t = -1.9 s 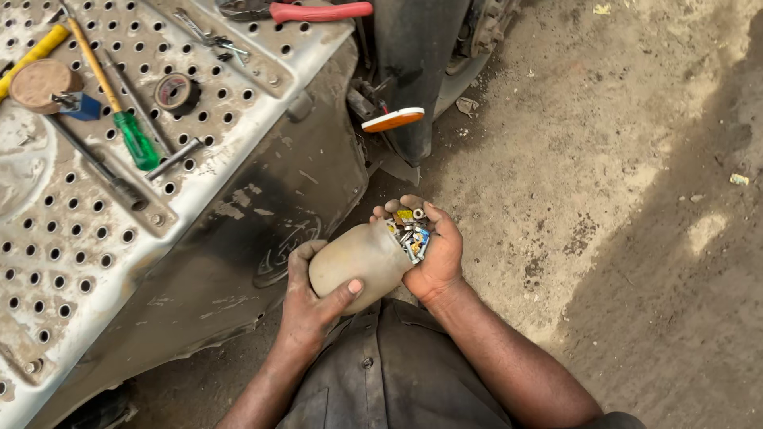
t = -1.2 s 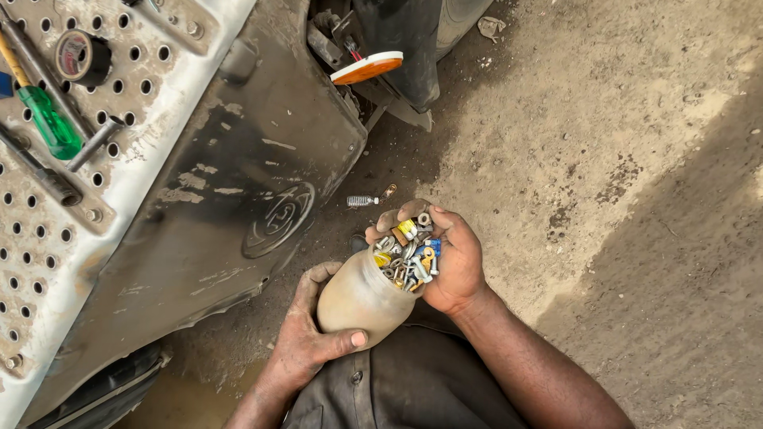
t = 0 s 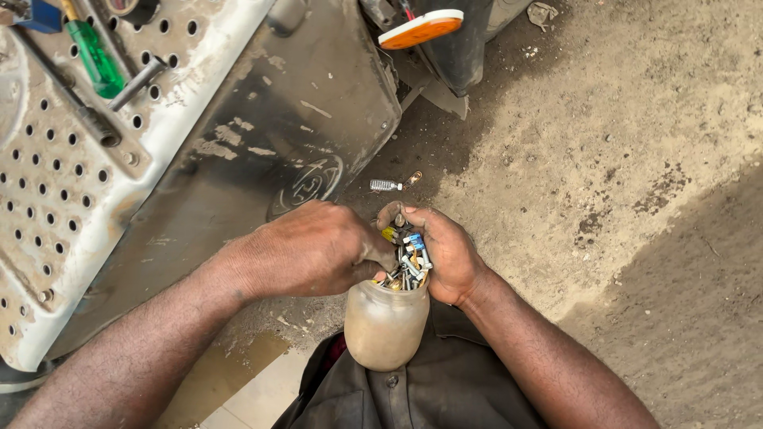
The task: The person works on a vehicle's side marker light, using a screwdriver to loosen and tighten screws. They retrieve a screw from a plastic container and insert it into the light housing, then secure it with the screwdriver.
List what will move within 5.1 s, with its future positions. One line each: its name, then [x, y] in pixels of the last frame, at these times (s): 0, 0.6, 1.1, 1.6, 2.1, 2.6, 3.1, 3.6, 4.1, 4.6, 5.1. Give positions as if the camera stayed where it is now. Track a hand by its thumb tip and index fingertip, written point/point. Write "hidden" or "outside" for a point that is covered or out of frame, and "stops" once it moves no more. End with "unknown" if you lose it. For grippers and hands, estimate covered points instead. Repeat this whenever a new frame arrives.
translucent plastic jar: [386, 322] [393, 297] [324, 306] outside outside stops
bunch of assorted screws, nuts and fuses: [405, 256] [381, 250] [245, 303] outside outside hidden hidden hidden hidden hidden hidden
small silver screw: hidden hidden hidden hidden outside outside [407, 124] [424, 50] [404, 33] [420, 45] [427, 28]
orange and white side marker light: [421, 29] [421, 29] [421, 29] [421, 29] [421, 29] [421, 29] [421, 29] [445, 99] [437, 90] [448, 99] [444, 93]
left hand: [379, 271]/[388, 264] [348, 288]/[361, 284] [250, 300]/[270, 287] outside [16, 287]/[50, 273] [127, 267]/[133, 262] [422, 165]/[423, 163] [439, 107]/[437, 103] [434, 93]/[431, 96] [454, 90]/[416, 64] [454, 78]/[422, 67]
right hand: [411, 209]/[385, 224] [386, 202]/[365, 227] [131, 336]/[144, 322] outside outside [66, 273]/[64, 251] [503, 154]/[507, 105] [452, 101]/[446, 78] [444, 98]/[434, 75] [452, 101]/[444, 77] [446, 90]/[436, 66]

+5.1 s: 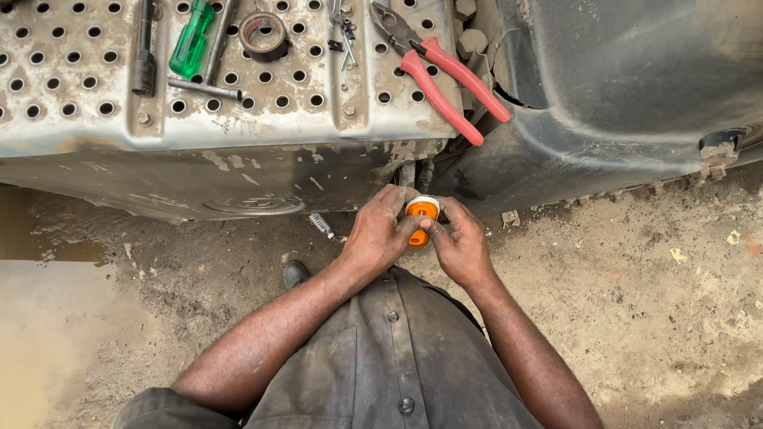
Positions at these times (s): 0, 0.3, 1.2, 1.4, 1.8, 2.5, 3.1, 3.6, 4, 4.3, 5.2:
small silver screw: [421, 213] [426, 213] [432, 242] [426, 234] [426, 234] hidden hidden hidden hidden hidden [373, 190]
orange and white side marker light: [421, 219] [425, 219] [421, 220] [414, 214] [403, 201] [403, 201] [403, 201] [403, 201] [403, 201] [403, 201] [347, 182]
screwdriver with green handle and yellow shaft: [198, 19] [198, 19] outside outside [161, 141] [266, 281] [263, 416] [251, 375] [269, 345] [287, 337] [328, 301]
left hand: [429, 222]/[418, 200] [433, 232]/[418, 188] [221, 28]/[200, 18] outside [189, 230]/[201, 214] [286, 423]/[279, 398] outside/[232, 426] outside/[240, 409] [260, 392]/[257, 370] [268, 385]/[269, 366] [311, 384]/[303, 370]
right hand: [422, 222]/[427, 202] [427, 226]/[433, 207] [423, 246]/[440, 215] [438, 247]/[448, 216] [460, 216]/[452, 201] [255, 264]/[249, 267] [317, 375]/[305, 364] [293, 339]/[268, 340] [299, 328]/[282, 320] [310, 326]/[286, 320] [363, 192]/[365, 172]

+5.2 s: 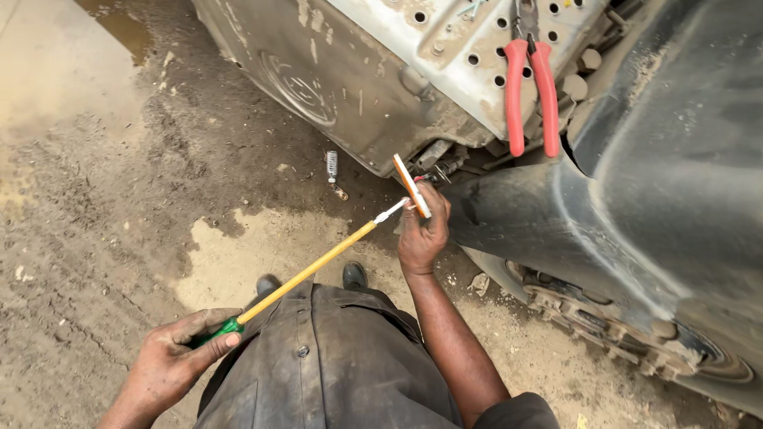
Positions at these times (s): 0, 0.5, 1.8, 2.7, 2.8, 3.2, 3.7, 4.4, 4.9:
small silver screw: [410, 206] [424, 200] hidden [416, 192] [423, 203] [416, 200] [416, 184] stops
orange and white side marker light: [411, 186] [402, 197] [389, 196] [400, 204] [405, 205] [400, 196] [403, 185] stops
screwdriver with green handle and yellow shaft: [312, 269] [313, 279] [291, 268] [303, 280] [307, 288] [310, 284] [297, 270] [310, 276] [309, 273]
left hand: [243, 332]/[240, 314] [246, 342]/[242, 315] [223, 341]/[213, 311] [230, 338]/[232, 332] [235, 336]/[239, 336] [243, 330]/[251, 331] [239, 327]/[248, 326] [242, 333]/[252, 331] [246, 341]/[243, 319]
right hand: [407, 203]/[422, 188] [416, 204]/[441, 182] [401, 200]/[402, 184] [401, 201]/[425, 174] [400, 200]/[441, 175] [408, 200]/[436, 171] [407, 190]/[435, 158] [393, 176]/[408, 170] [391, 172]/[399, 170]

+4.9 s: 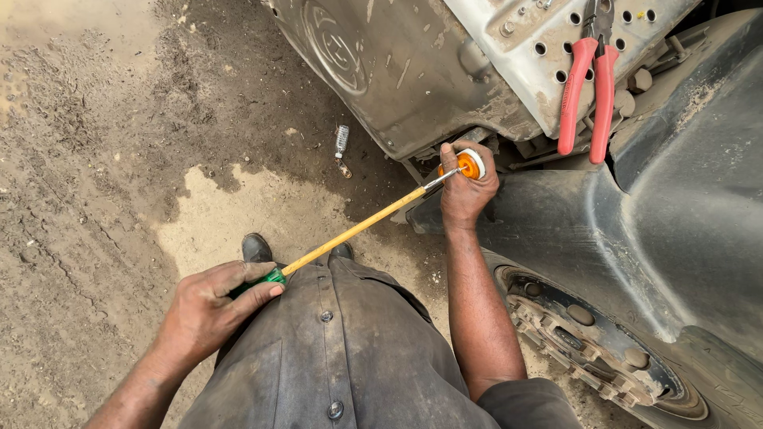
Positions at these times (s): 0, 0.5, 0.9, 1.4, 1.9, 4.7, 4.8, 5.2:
small silver screw: [461, 169] [459, 172] [459, 171] [457, 173] [453, 172] [436, 175] [441, 178] [445, 178]
orange and white side marker light: [465, 166] [464, 166] [461, 168] [461, 169] [456, 169] [438, 163] [443, 166] [443, 168]
screwdriver with green handle and yellow shaft: [346, 236] [337, 244] [343, 230] [336, 238] [341, 243] hidden [302, 290] [315, 299]
left hand: [275, 293]/[272, 270] [267, 269]/[275, 289] [275, 277]/[273, 257] [256, 265]/[263, 262] [270, 279]/[271, 278] unknown
right hand: [446, 149]/[454, 149] [445, 150]/[454, 152] [441, 153]/[449, 149] [440, 154]/[450, 148] [433, 157]/[442, 150] [423, 175]/[460, 156] [428, 174]/[468, 157] [431, 173]/[458, 166]

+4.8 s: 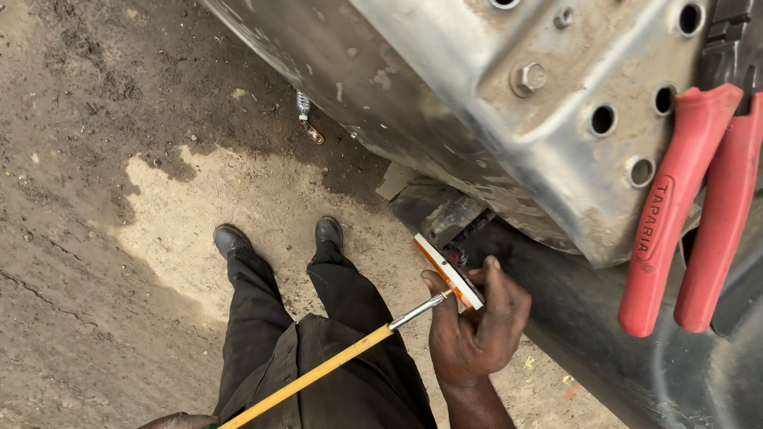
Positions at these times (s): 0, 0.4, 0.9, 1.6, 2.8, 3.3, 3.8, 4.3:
small silver screw: [449, 292] [455, 287] [444, 304] [416, 297] [452, 258] [449, 260] [459, 251] [470, 270]
orange and white side marker light: [448, 272] [449, 271] [440, 281] [411, 278] [445, 251] [447, 253] [456, 249] [468, 269]
screwdriver with green handle and yellow shaft: [316, 373] [333, 380] [323, 381] [305, 381] [319, 346] [322, 357] [356, 361] [363, 335]
left hand: [229, 416]/[226, 404] [227, 419]/[224, 404] [226, 420]/[223, 405] [227, 416]/[226, 400] outside/[213, 409] outside/[246, 419] [295, 425]/[307, 418] [323, 406]/[306, 384]
right hand: [430, 278]/[481, 262] [434, 276]/[468, 270] [435, 289]/[484, 284] [400, 288]/[427, 276] [437, 257]/[460, 242] [444, 257]/[460, 239] [455, 254]/[471, 236] [485, 282]/[503, 258]

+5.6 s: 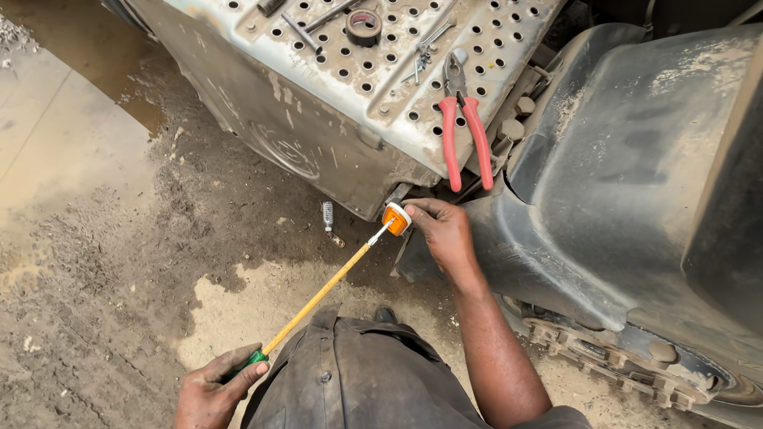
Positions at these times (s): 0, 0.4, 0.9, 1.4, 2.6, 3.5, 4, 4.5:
small silver screw: [392, 220] [393, 222] [400, 228] [392, 228] [340, 232] [340, 204] [339, 164] [352, 168]
orange and white side marker light: [396, 219] [398, 219] [403, 222] [396, 227] [345, 221] [339, 196] [334, 166] [348, 171]
screwdriver with green handle and yellow shaft: [312, 303] [312, 301] [291, 315] [298, 319] hidden [271, 319] [249, 235] [258, 231]
left hand: [264, 364]/[258, 349] [259, 368]/[252, 354] [245, 383]/[233, 368] [244, 388]/[233, 373] unknown
right hand: [407, 207]/[407, 201] [412, 221]/[404, 208] [403, 233]/[408, 212] [405, 219]/[398, 213] [361, 231]/[362, 223] [336, 211]/[351, 192] [339, 166]/[345, 154] [350, 169]/[357, 158]

